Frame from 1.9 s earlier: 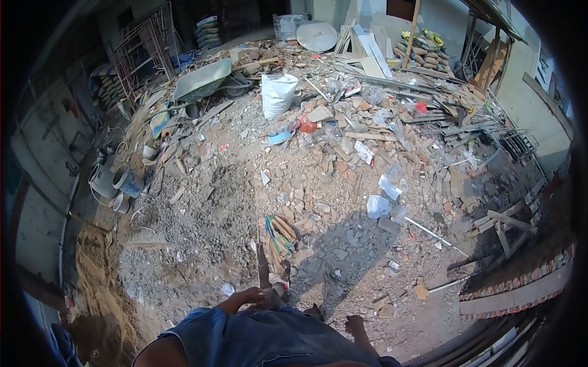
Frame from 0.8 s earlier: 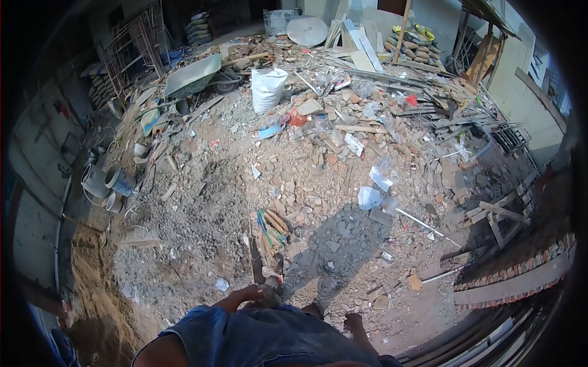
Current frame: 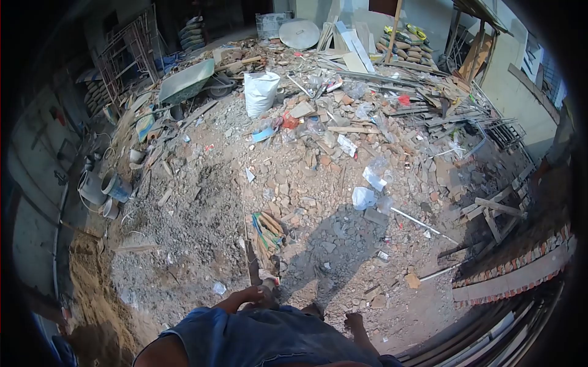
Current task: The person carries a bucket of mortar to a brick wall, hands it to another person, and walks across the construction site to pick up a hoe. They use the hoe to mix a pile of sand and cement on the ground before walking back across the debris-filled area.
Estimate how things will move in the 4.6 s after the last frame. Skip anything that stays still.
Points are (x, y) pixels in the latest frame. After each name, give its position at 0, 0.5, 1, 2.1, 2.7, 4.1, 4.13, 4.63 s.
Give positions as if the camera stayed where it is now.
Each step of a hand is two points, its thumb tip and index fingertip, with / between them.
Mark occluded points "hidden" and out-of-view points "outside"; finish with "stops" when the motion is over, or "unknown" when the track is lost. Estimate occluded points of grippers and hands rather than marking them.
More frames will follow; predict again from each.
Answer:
left hand: (265, 294)/(261, 297) (268, 290)/(268, 291) (268, 292)/(264, 295) (235, 307)/(237, 309) (240, 296)/(242, 300) (250, 301)/(250, 302) (250, 301)/(250, 302) (252, 296)/(252, 300)
right hand: (345, 313)/(344, 317) (346, 314)/(346, 315) (347, 314)/(346, 316) (336, 301)/(336, 303) (340, 307)/(340, 310) (346, 310)/(346, 313) (346, 310)/(346, 313) (350, 302)/(349, 303)

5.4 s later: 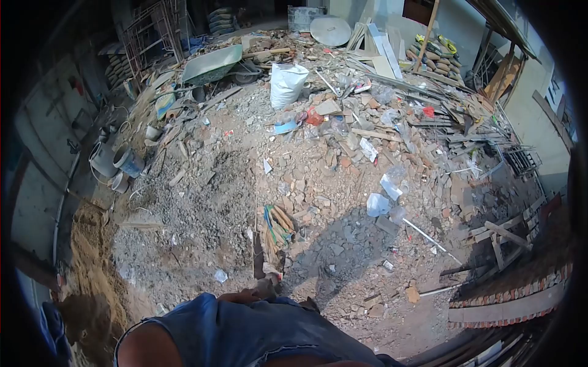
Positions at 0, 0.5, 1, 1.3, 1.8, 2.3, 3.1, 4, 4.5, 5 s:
left hand: (259, 297)/(258, 291) (255, 295)/(254, 291) (255, 294)/(253, 290) (261, 294)/(258, 292) (263, 297)/(260, 295) (265, 296)/(262, 294) (264, 296)/(261, 294) (267, 297)/(266, 295) (272, 293)/(270, 291) (277, 291)/(273, 291)
right hand: (329, 325)/(329, 323) (335, 284)/(335, 282) (334, 314)/(332, 317) (340, 311)/(339, 312) (342, 312)/(340, 313) (343, 311)/(342, 312) (341, 317)/(341, 318) (344, 320)/(342, 322) (347, 318)/(346, 320) (349, 323)/(346, 324)

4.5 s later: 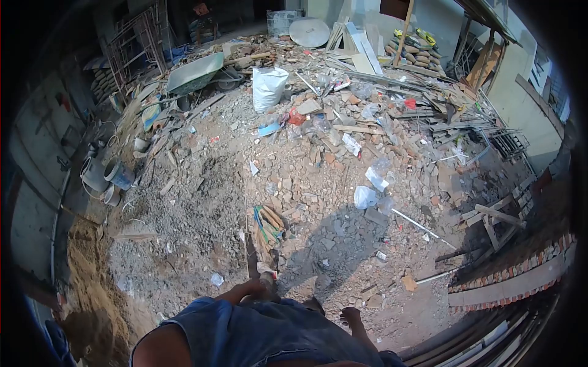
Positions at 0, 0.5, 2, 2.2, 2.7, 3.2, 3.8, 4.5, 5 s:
left hand: (266, 287)/(264, 286) (270, 285)/(267, 285) (273, 277)/(270, 279) (274, 272)/(272, 273) (265, 274)/(263, 273) (260, 279)/(259, 278) (262, 283)/(262, 282) (264, 287)/(263, 288) (277, 275)/(276, 274)
right hand: (343, 308)/(342, 310) (346, 313)/(343, 314) (345, 311)/(344, 311) (344, 309)/(343, 309) (336, 303)/(335, 306) (340, 301)/(339, 302) (340, 305)/(339, 306) (342, 309)/(342, 311) (351, 318)/(351, 318)

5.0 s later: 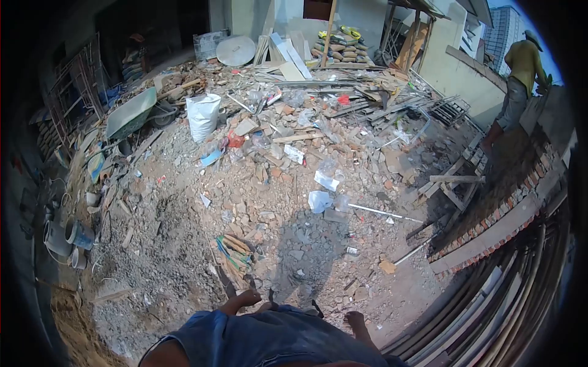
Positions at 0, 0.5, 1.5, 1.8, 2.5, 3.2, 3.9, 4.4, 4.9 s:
left hand: (259, 298)/(258, 298) (252, 307)/(252, 306) (251, 303)/(252, 302) (251, 303)/(251, 304) (248, 304)/(249, 303) (250, 306)/(251, 305) (251, 308)/(251, 306) (246, 309)/(247, 306) (244, 306)/(243, 308)
right hand: (344, 316)/(344, 316) (332, 342)/(334, 342) (331, 332)/(333, 333) (331, 334)/(334, 331) (330, 332)/(332, 335) (330, 335)/(336, 331) (331, 334)/(335, 335) (327, 337)/(332, 334) (311, 344)/(318, 341)

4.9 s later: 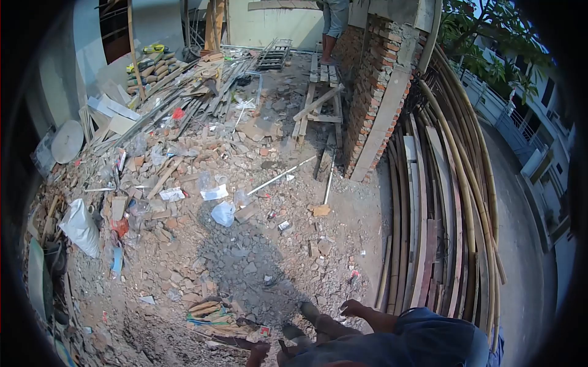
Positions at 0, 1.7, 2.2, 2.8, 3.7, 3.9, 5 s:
left hand: (268, 345)/(268, 346) (301, 334)/(301, 328) outside/(296, 363) outside/(291, 365) outside outside outside
right hand: (341, 315)/(342, 308) (377, 335)/(375, 338) (369, 333)/(369, 332) (374, 321)/(373, 319) (322, 306)/(320, 305) (299, 302)/(297, 302) (283, 327)/(282, 327)

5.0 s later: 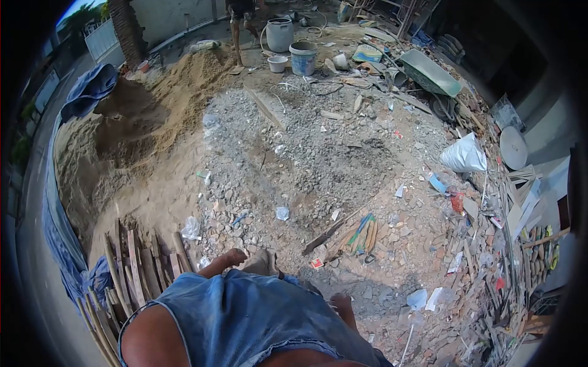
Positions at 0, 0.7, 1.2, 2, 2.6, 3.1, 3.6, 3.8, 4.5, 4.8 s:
left hand: (246, 258)/(245, 257) (243, 253)/(243, 253) (226, 231)/(226, 234) (215, 207)/(215, 210) (196, 178)/(195, 182) (184, 111)/(185, 112) (192, 95)/(189, 97) (191, 82)/(190, 85) (217, 38)/(218, 40) (227, 26)/(229, 28)
right hand: (334, 294)/(333, 292) (319, 304)/(319, 301) (306, 262)/(306, 261) (301, 194)/(304, 196) (281, 148)/(280, 149) (258, 100)/(258, 102) (253, 89)/(254, 91) (249, 68)/(250, 70) (258, 56)/(258, 58) (252, 45)/(254, 47)

